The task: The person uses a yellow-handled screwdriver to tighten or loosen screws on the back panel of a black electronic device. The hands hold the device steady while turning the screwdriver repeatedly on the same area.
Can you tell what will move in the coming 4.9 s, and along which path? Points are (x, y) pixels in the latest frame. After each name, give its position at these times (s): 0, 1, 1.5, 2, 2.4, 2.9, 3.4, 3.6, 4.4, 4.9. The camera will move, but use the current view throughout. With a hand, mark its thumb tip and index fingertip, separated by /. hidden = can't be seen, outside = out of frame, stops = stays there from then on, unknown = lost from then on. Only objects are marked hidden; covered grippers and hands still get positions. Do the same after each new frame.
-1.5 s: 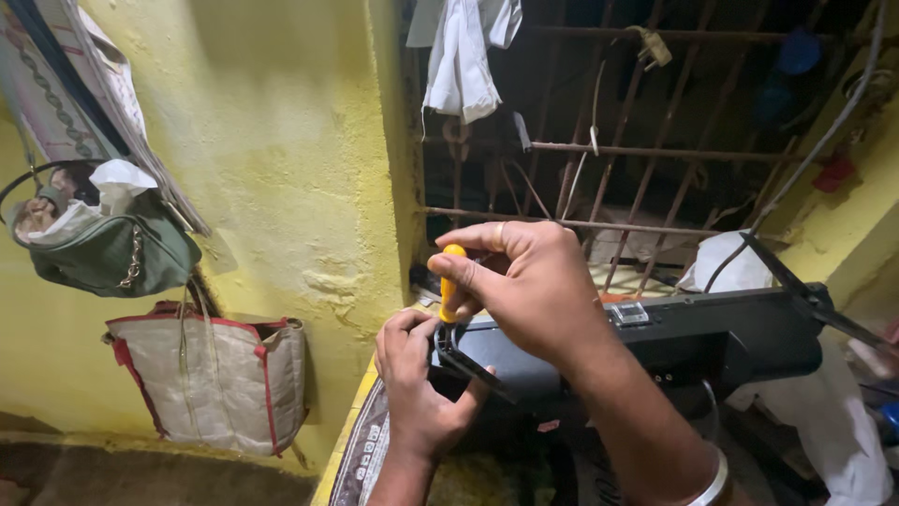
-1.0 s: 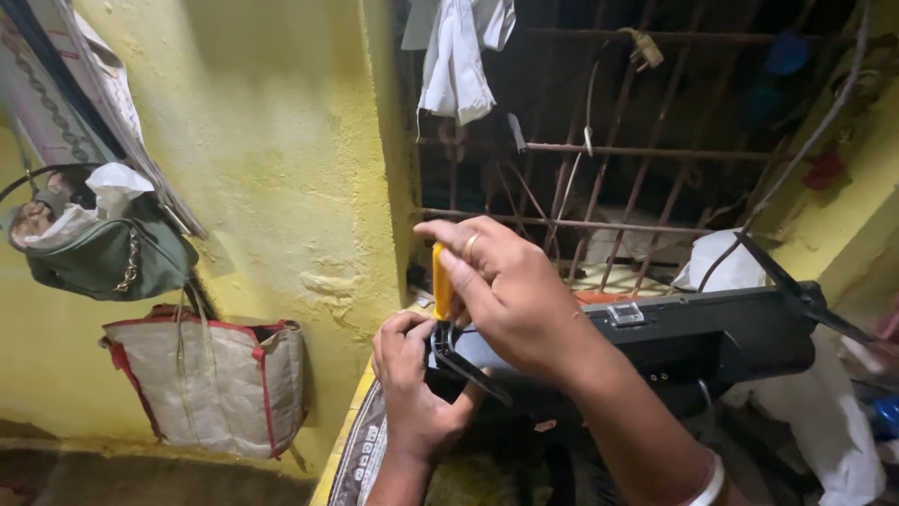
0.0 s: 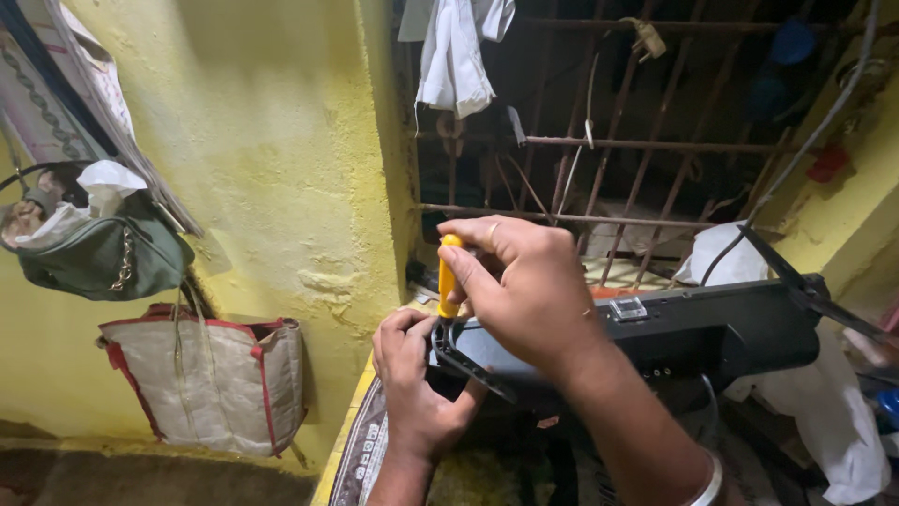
yellow-handled screwdriver: (448, 284) (454, 295) (452, 285) (464, 281) (465, 287) (457, 296) (468, 291) stops
right hand: (444, 254)/(442, 227) (437, 258)/(470, 266) (442, 264)/(437, 224) (470, 243)/(453, 216) (451, 253)/(468, 247) (458, 260)/(438, 242) (442, 247)/(452, 236) (459, 248)/(443, 224) (456, 246)/(436, 243) (443, 250)/(455, 239)

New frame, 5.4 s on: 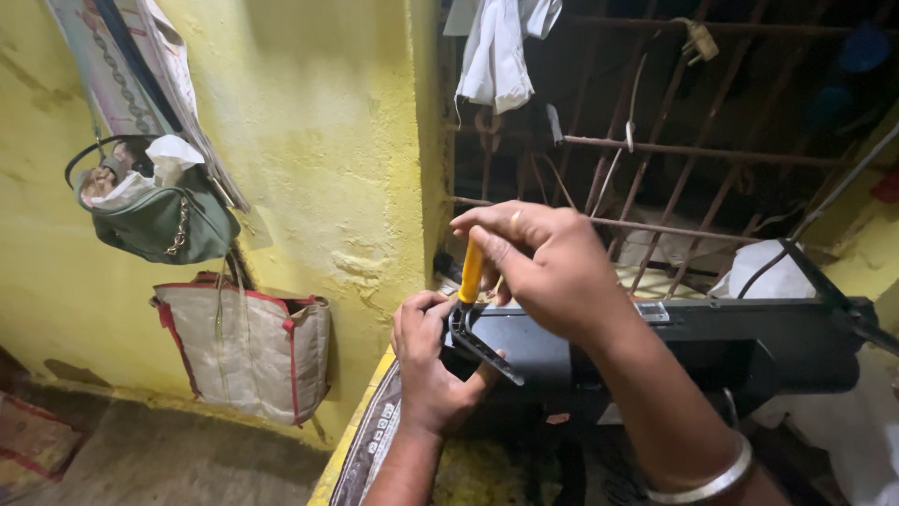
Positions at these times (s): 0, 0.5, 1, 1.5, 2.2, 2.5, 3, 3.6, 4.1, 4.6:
right hand: (478, 238)/(460, 227) (460, 245)/(460, 223) (461, 248)/(462, 230) (473, 233)/(459, 214) (467, 224)/(458, 212) (470, 233)/(478, 230) (472, 230)/(458, 214) (458, 240)/(468, 222) (464, 237)/(486, 234) (463, 240)/(449, 218)

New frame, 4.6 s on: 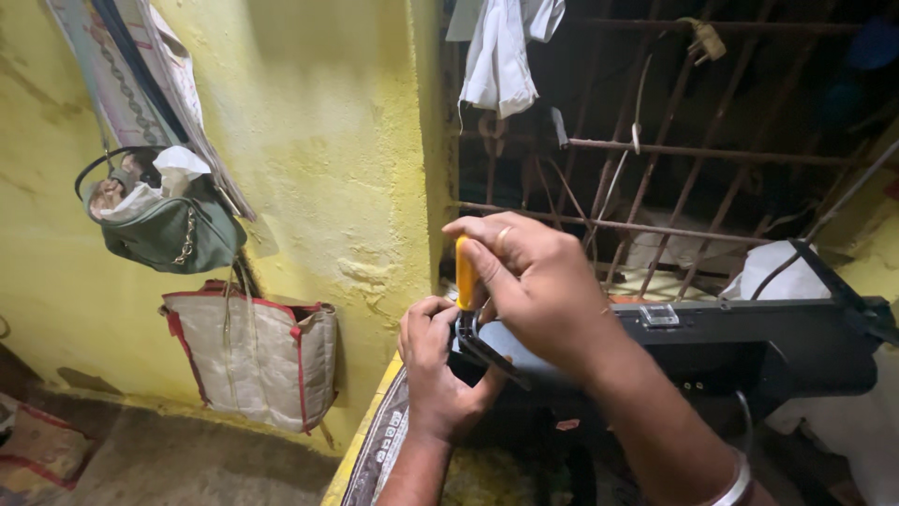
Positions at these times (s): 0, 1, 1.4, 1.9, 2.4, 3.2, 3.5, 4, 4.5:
yellow-handled screwdriver: (465, 282) (478, 277) (481, 272) (485, 275) (477, 277) (475, 278) (486, 282) (475, 280) (479, 277)
right hand: (468, 248)/(453, 227) (465, 243)/(485, 239) (473, 247)/(471, 212) (472, 242)/(497, 238) (478, 243)/(466, 223) (481, 243)/(464, 227) (469, 246)/(500, 245) (476, 245)/(467, 226) (463, 237)/(460, 218)

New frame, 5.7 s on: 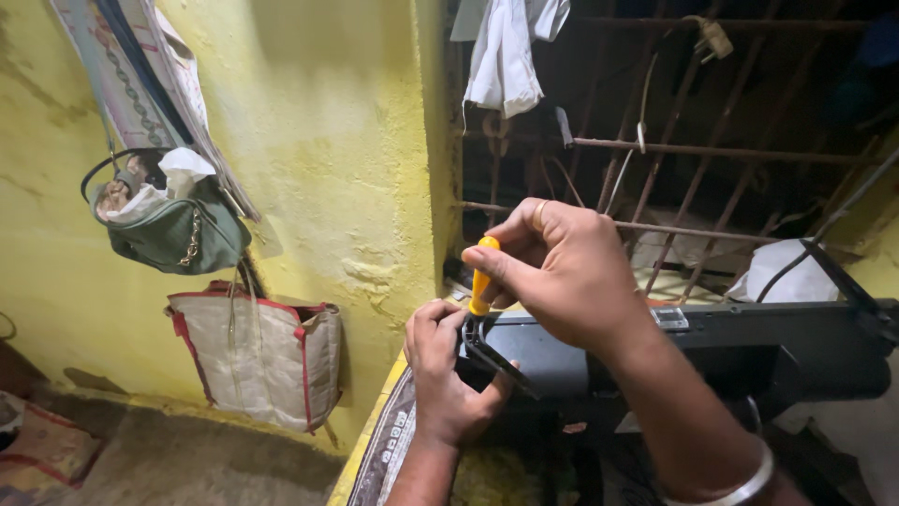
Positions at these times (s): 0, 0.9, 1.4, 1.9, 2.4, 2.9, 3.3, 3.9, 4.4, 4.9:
right hand: (473, 254)/(486, 251) (469, 256)/(481, 252) (476, 272)/(456, 251) (452, 259)/(459, 218) (471, 246)/(480, 238) (487, 245)/(470, 239) (471, 246)/(498, 247) (473, 248)/(471, 236) (477, 242)/(480, 205) (463, 234)/(486, 224)

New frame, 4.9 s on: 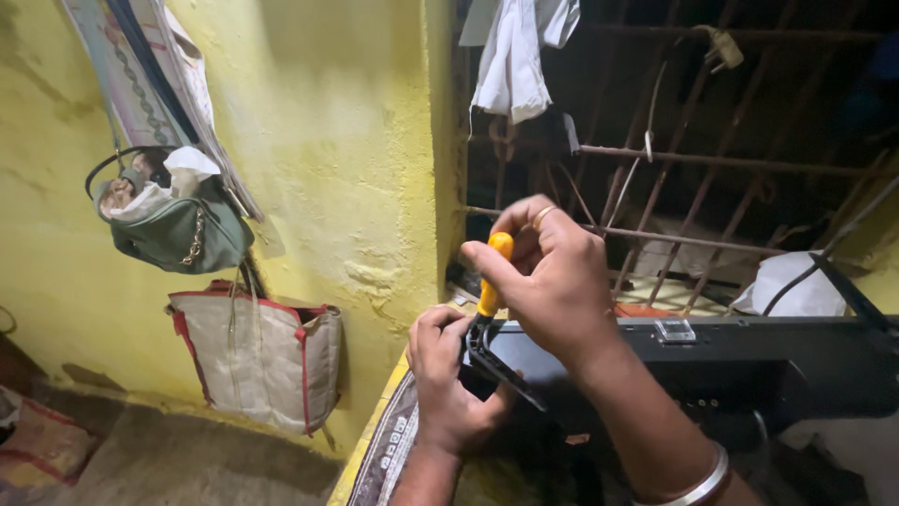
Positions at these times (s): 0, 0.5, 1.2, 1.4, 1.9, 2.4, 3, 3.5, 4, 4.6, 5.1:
right hand: (472, 246)/(496, 235) (478, 256)/(483, 243) (490, 257)/(485, 240) (484, 258)/(510, 261) (498, 265)/(481, 241) (479, 259)/(483, 247) (479, 262)/(512, 267) (499, 252)/(484, 234) (490, 249)/(498, 239) (491, 255)/(521, 256) (492, 260)/(484, 242)

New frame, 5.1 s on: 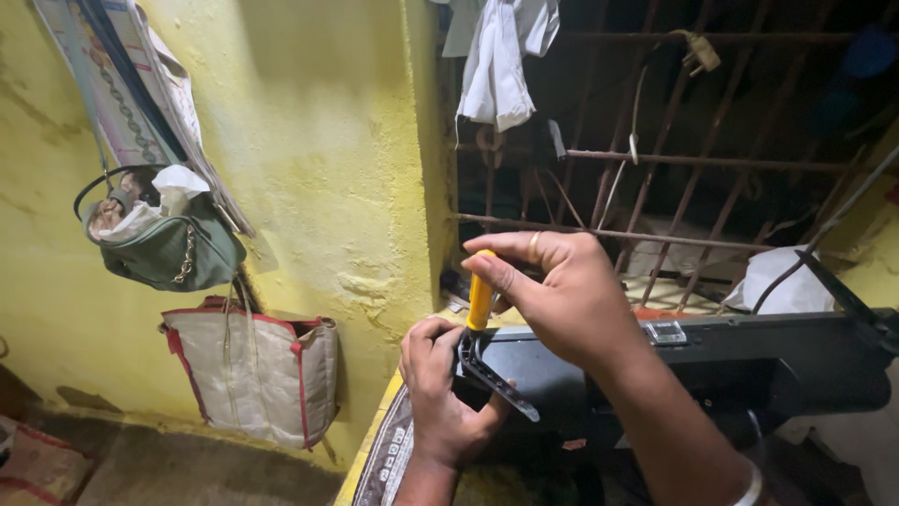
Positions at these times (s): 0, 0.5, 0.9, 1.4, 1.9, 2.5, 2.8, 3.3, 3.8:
yellow-handled screwdriver: (480, 299) (475, 298) (474, 310) (475, 300) (484, 294) (484, 297) (473, 301) (468, 302) (464, 292)
right hand: (476, 265)/(468, 248) (464, 260)/(457, 233) (463, 286)/(469, 274) (472, 264)/(465, 231) (468, 265)/(485, 230) (473, 267)/(489, 261) (456, 275)/(463, 248) (451, 279)/(467, 253) (461, 294)/(462, 237)

